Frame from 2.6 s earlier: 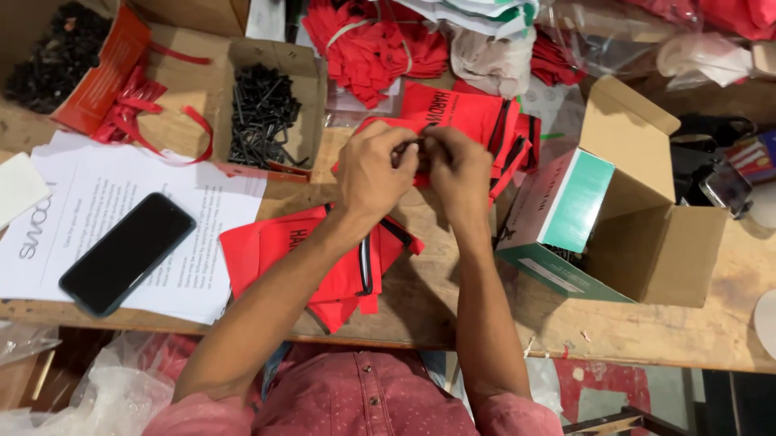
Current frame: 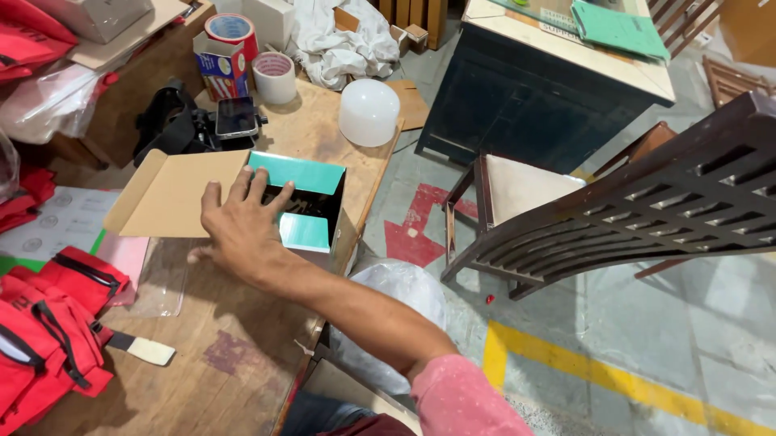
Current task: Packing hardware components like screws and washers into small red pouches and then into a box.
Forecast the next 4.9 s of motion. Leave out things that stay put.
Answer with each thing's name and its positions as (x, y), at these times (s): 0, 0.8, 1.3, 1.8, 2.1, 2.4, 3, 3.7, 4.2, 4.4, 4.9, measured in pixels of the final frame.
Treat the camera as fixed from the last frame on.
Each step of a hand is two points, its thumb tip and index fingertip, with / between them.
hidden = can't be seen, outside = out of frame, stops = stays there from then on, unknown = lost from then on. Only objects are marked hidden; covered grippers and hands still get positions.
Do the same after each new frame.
white and green Fujistar box: (289, 218) (268, 221) (313, 222) (312, 226) (314, 239) stops
right hand: (191, 261)/(218, 181) (289, 216)/(330, 187) (358, 213)/(362, 197) (362, 215)/(352, 200) (307, 283)/(303, 261) outside outside outside outside outside outside

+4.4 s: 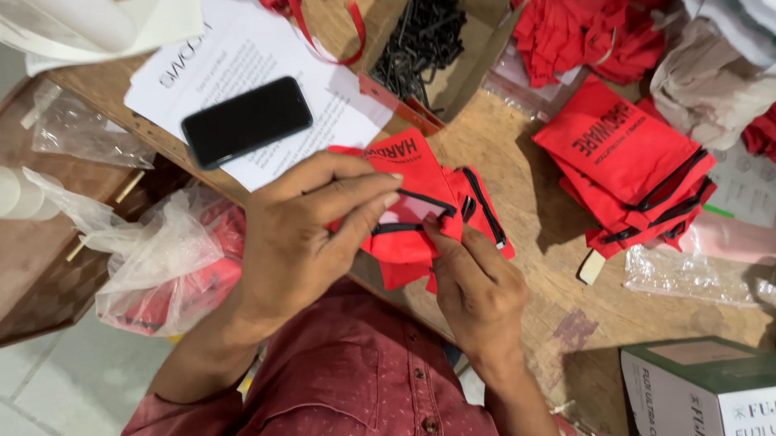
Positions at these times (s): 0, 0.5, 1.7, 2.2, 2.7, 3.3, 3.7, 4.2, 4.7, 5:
red hardware zip pouch: (410, 196) (405, 196) (392, 203) (371, 193) (395, 180) (401, 197) (406, 198) (416, 194) (369, 185) (366, 192)
left hand: (391, 200)/(395, 178) (379, 185)/(380, 166) (387, 198)/(387, 185) (379, 204)/(388, 190) (363, 148)/(367, 126) (364, 156)/(389, 145) (357, 153)/(378, 169) (371, 168)/(384, 140) (313, 125)/(363, 122) (271, 105)/(354, 121)
right hand: (446, 252)/(437, 224) (433, 245)/(428, 216) (446, 265)/(433, 235) (408, 245)/(404, 236) (418, 256)/(411, 252) (416, 271)/(411, 266) (432, 269)/(429, 268) (435, 266)/(427, 256) (418, 271)/(401, 253) (467, 252)/(455, 249)

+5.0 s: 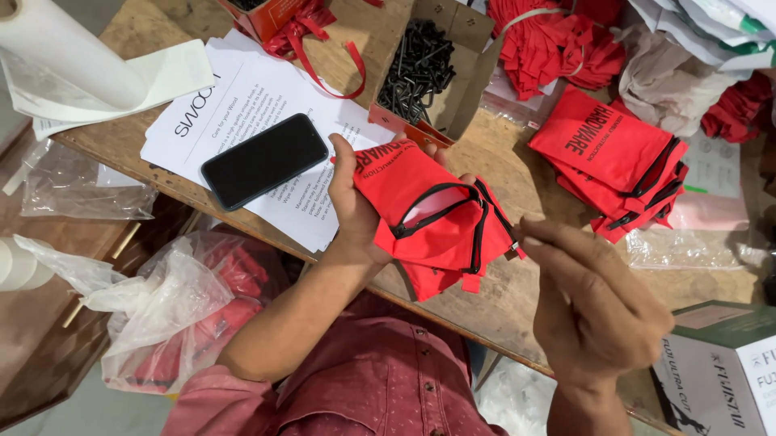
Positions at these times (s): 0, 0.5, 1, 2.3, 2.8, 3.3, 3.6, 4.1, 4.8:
red hardware zip pouch: (418, 203) (418, 208) (404, 197) (424, 209) (382, 199) (358, 196) stops
red hardware zip pouch: (604, 145) (604, 145) (604, 145) (604, 145) (604, 145) (604, 145) (600, 129) (600, 135) (611, 177)
black Allen key: (519, 236) (530, 243) hidden (586, 269) (653, 237) (677, 192) (660, 179) (644, 174) hidden
left hand: (328, 135)/(405, 141) (337, 132)/(425, 138) (349, 139)/(435, 141) (348, 133)/(424, 136) (390, 206)/(358, 167) (539, 211)/(543, 187) (645, 174)/(628, 158) (635, 183)/(617, 173) (577, 187)/(572, 182)
right hand: (539, 239)/(531, 237) (519, 256)/(528, 246) (460, 255)/(461, 246) (624, 292)/(628, 272) (692, 257)/(680, 252) (707, 186)/(686, 188) (681, 177)/(661, 178) (655, 173)/(643, 181) (631, 224)/(648, 191)

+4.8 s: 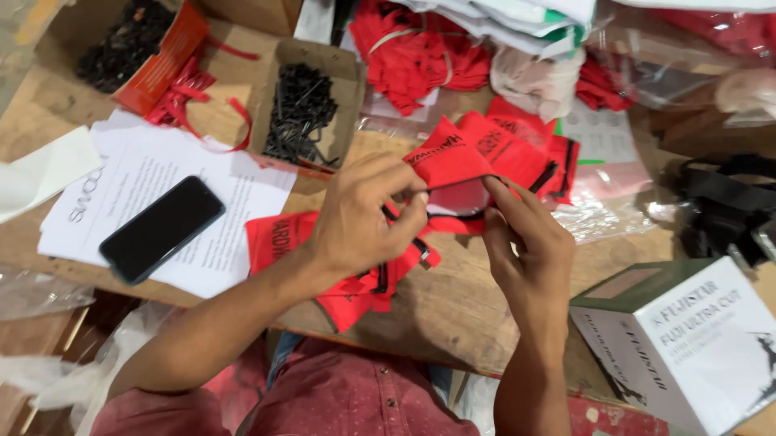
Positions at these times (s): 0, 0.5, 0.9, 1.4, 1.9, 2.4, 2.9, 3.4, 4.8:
red hardware zip pouch: (455, 176) (372, 231) (332, 244) (340, 235) (339, 235) (339, 235) (339, 235) (339, 235) hidden
red hardware zip pouch: (509, 151) (509, 151) (509, 151) (509, 151) (509, 151) (509, 151) (462, 144) (494, 171) (337, 236)
black Allen key: hidden hidden hidden hidden hidden hidden (589, 183) (521, 163) hidden
left hand: (420, 194)/(414, 191) (341, 267)/(333, 261) (291, 271)/(281, 269) (322, 256)/(316, 255) (327, 256)/(323, 259) (340, 242)/(335, 239) (514, 174)/(509, 168) (505, 154)/(499, 149) (372, 264)/(358, 235)
right hand: (487, 212)/(489, 180) (429, 267)/(423, 235) (391, 288)/(376, 247) (397, 249)/(382, 226) (330, 138)/(328, 131) (338, 109)/(347, 104) (598, 186)/(616, 167) (524, 180)/(534, 162) (410, 171)/(399, 149)

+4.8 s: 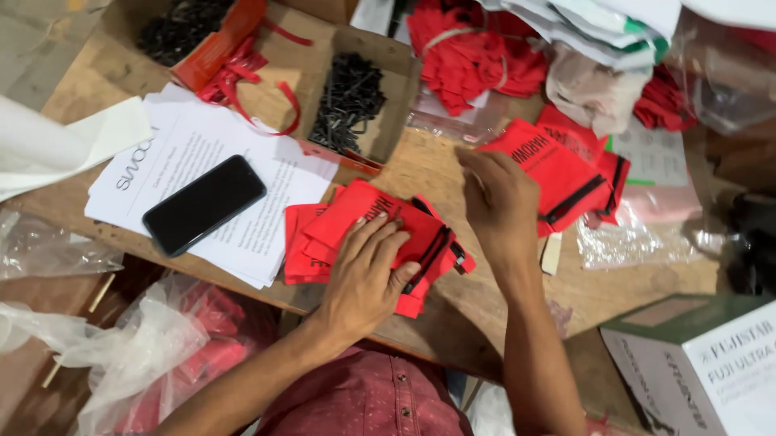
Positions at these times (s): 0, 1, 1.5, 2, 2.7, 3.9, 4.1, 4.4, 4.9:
red hardware zip pouch: (382, 233) (410, 235) (410, 235) (410, 235) (410, 235) hidden hidden hidden hidden
red hardware zip pouch: (548, 172) (548, 172) (558, 181) (504, 189) (434, 251) stops
red hardware zip pouch: (576, 131) (576, 131) (576, 131) (576, 131) (576, 131) (576, 131) (576, 131) (576, 131) (588, 173)
black Allen key: hidden (615, 189) (590, 194) hidden hidden hidden hidden hidden hidden
black Allen key: hidden hidden hidden hidden hidden (539, 233) (557, 246) (567, 232) (580, 227)
left hand: (415, 265)/(402, 233) (566, 215)/(561, 194) (557, 186)/(551, 180) (502, 182)/(499, 171) (407, 140)/(406, 131) (528, 214)/(527, 208) (555, 226)/(554, 220) (555, 204)/(562, 187) (547, 192)/(546, 185)
right hand: (465, 175)/(458, 150) (634, 200)/(644, 193) (605, 212)/(619, 202) (543, 224)/(541, 196) (517, 262)/(514, 252) (544, 254)/(555, 236) (567, 261)/(586, 244) (570, 259)/(576, 250) (581, 237)/(588, 229)

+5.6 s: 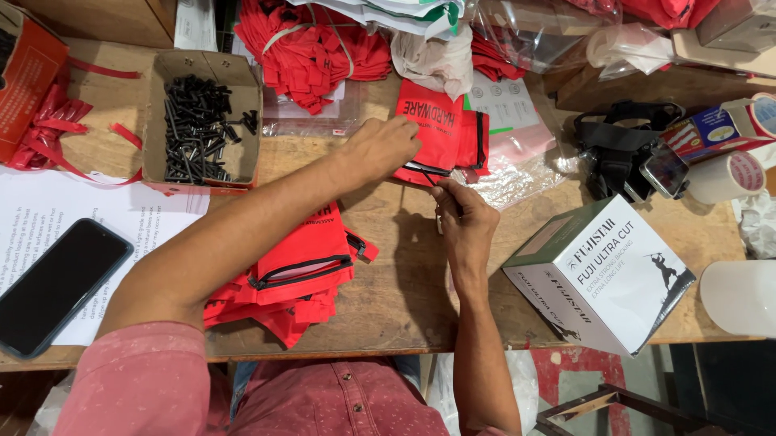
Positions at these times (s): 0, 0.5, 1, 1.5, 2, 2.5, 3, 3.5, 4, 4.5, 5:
red hardware zip pouch: (428, 133) (434, 134) (429, 154) (309, 229) (322, 244) stops
red hardware zip pouch: hidden hidden (424, 120) (424, 120) (424, 120) (424, 120) (435, 118) (439, 121) (440, 123) (437, 123) (323, 250)
black Allen key: (432, 182) (434, 159) hidden hidden hidden hidden hidden hidden hidden hidden hidden
black Allen key: hidden hidden hidden hidden hidden (204, 125) (475, 160) (435, 149) (435, 127) hidden hidden
left hand: (400, 154)/(403, 150) (420, 148)/(417, 134) (419, 139)/(409, 124) (312, 262)/(294, 244) (228, 310)/(220, 305) (186, 309)/(185, 301) (414, 137)/(413, 133) (415, 128)/(412, 128) (419, 113)/(415, 113) (410, 105)/(406, 103) (220, 180)/(226, 176)
right hand: (435, 190)/(438, 182) (437, 167)/(442, 160) (437, 168)/(441, 142) (351, 244)/(332, 232) (233, 150)/(219, 144) (228, 134)/(224, 132) (482, 162)/(485, 160) (449, 162)/(451, 157) (443, 140)/(446, 129) (435, 156)/(453, 116) (351, 277)/(314, 245)

